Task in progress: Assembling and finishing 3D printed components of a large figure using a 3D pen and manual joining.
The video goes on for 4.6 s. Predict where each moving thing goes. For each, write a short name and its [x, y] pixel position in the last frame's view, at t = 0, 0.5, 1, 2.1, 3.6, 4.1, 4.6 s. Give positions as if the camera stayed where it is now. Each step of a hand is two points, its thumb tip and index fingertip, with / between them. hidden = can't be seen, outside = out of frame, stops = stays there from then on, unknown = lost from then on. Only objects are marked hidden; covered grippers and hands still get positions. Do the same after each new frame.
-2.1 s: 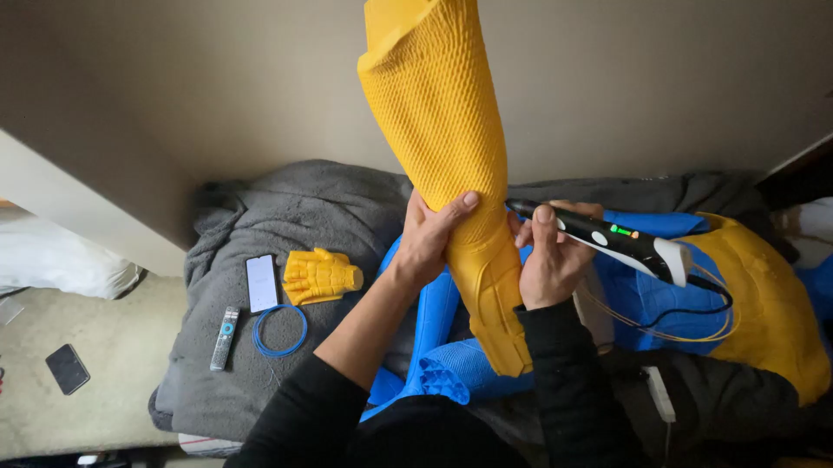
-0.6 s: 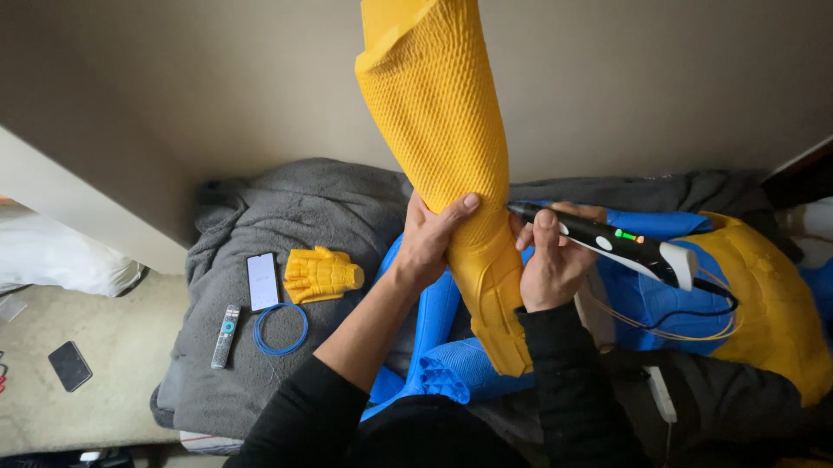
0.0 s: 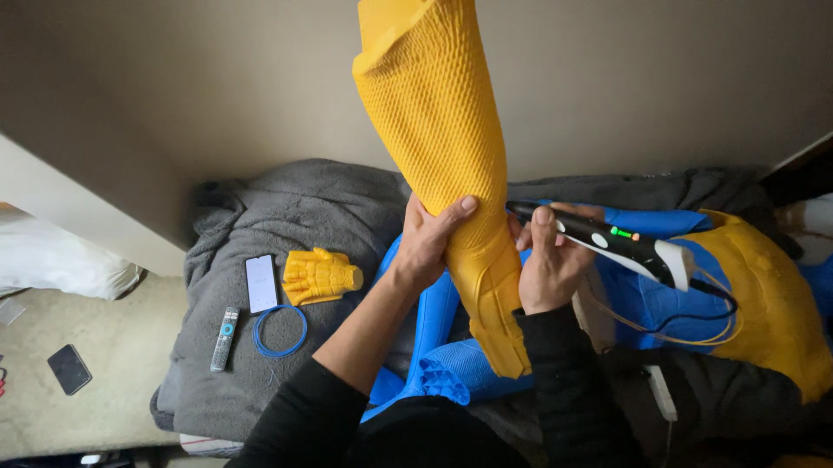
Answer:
black and white 3D pen: [605, 241] [597, 249] [595, 249] [590, 251] [576, 257] [598, 255] [594, 255]
left hand: [470, 202]/[474, 181] [471, 199]/[467, 177] [476, 202]/[471, 181] [476, 203]/[463, 177] [445, 190]/[446, 169] [467, 207]/[453, 175] [448, 204]/[456, 182]
right hand: [539, 213]/[555, 214] [527, 219]/[546, 218] [523, 221]/[545, 221] [519, 223]/[541, 223] [506, 230]/[532, 224] [527, 225]/[547, 226] [527, 232]/[542, 226]

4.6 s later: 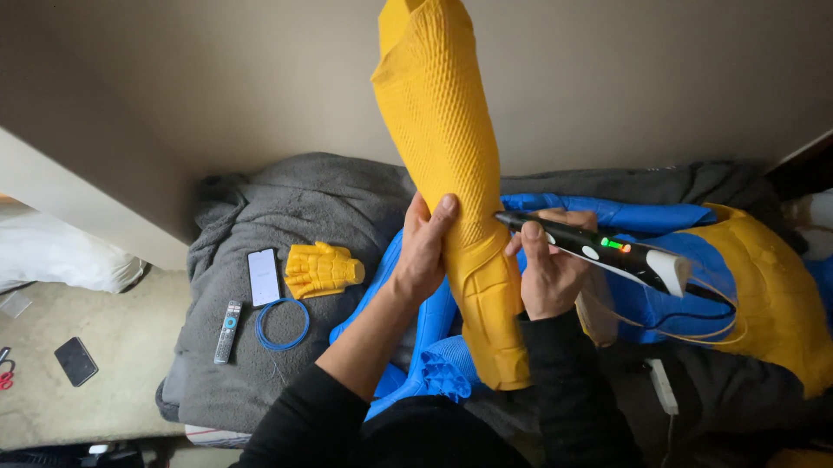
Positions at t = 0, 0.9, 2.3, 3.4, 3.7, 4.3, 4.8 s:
black and white 3D pen: [596, 250] [584, 258] [587, 264] stops
left hand: [450, 198]/[457, 177] [451, 211]/[456, 185] [461, 217]/[445, 183] stops
right hand: [528, 227]/[544, 221] [516, 237]/[537, 231] [521, 242]/[539, 235] [516, 242]/[539, 232] stops

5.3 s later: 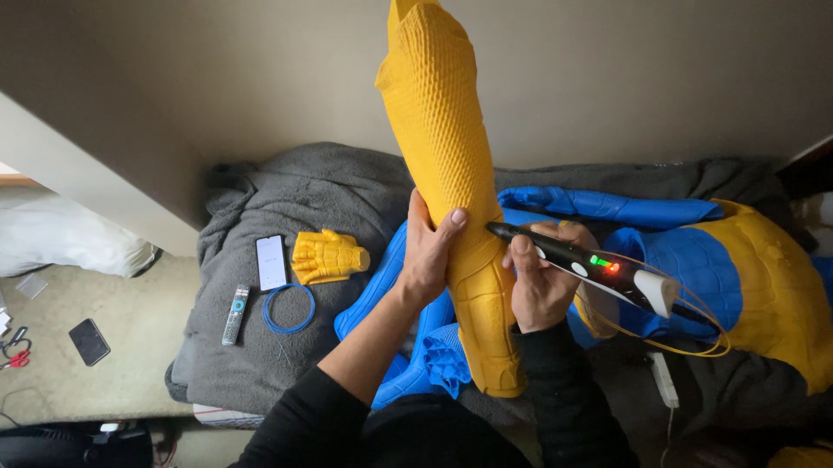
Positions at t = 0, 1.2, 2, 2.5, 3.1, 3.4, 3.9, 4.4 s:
black and white 3D pen: [586, 264] [587, 265] [586, 263] [587, 264] [590, 264] [591, 262] [594, 259] [600, 254]
right hand: [518, 240]/[548, 235] [521, 241]/[542, 234] [522, 239]/[546, 232] [521, 240]/[542, 233] [525, 238]/[545, 233] [528, 235]/[543, 238] [532, 233]/[543, 235] [539, 227]/[550, 237]

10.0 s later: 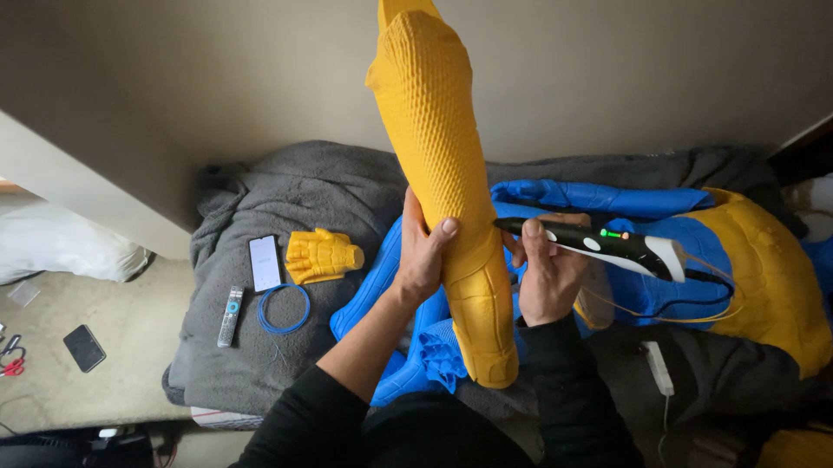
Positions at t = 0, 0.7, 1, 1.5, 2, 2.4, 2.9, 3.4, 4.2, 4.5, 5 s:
yellow 3D printed arm piece: [452, 194] [450, 196] [450, 195] [449, 195] [449, 195] [450, 195] [451, 194] [446, 196] [438, 201] [439, 200] [427, 203]
left hand: [453, 222]/[437, 174] [447, 225]/[437, 175] [446, 225]/[435, 175] [442, 224]/[435, 172] [440, 226]/[436, 172] [444, 227]/[435, 171] [447, 227]/[434, 172] [432, 230]/[441, 178] [415, 233]/[454, 189] [417, 233]/[461, 195] [395, 223]/[438, 190]

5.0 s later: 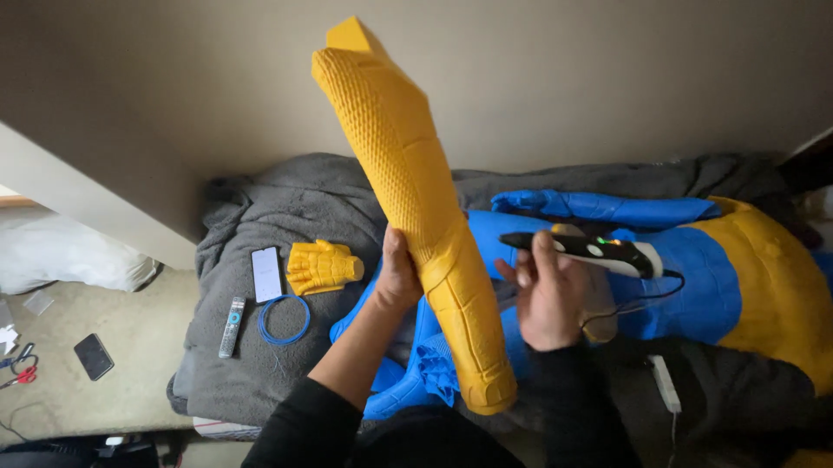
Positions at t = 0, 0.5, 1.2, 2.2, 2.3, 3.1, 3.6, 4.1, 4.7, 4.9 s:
yellow 3D printed arm piece: [424, 216] [353, 207] [232, 230] [299, 224] [301, 224] [285, 205] [261, 189] [239, 187] [262, 188] [265, 189]
black and white 3D pen: [586, 250] [583, 289] [412, 281] [302, 276] [302, 271] [343, 235] [330, 207] [294, 207] [277, 217] [277, 218]
yellow 3D printed hand piece: [321, 266] [321, 266] [321, 266] [321, 266] [321, 266] [327, 274] [245, 264] [213, 219] [232, 193] [235, 186]
left hand: [392, 236]/[436, 202] [324, 202]/[351, 183] [213, 228]/[227, 208] [308, 235]/[326, 233] [311, 234]/[326, 234] [312, 292]/[319, 252] [213, 274]/[239, 245] [167, 227]/[190, 214] [179, 162]/[219, 180] [178, 149]/[222, 177]
right hand: [544, 238]/[534, 248] [572, 290]/[553, 292] [399, 286]/[387, 276] [278, 269]/[279, 255] [279, 265]/[280, 250] [313, 238]/[325, 229] [303, 207]/[315, 195] [260, 207]/[280, 203] [244, 218]/[258, 207] [243, 221]/[259, 208]

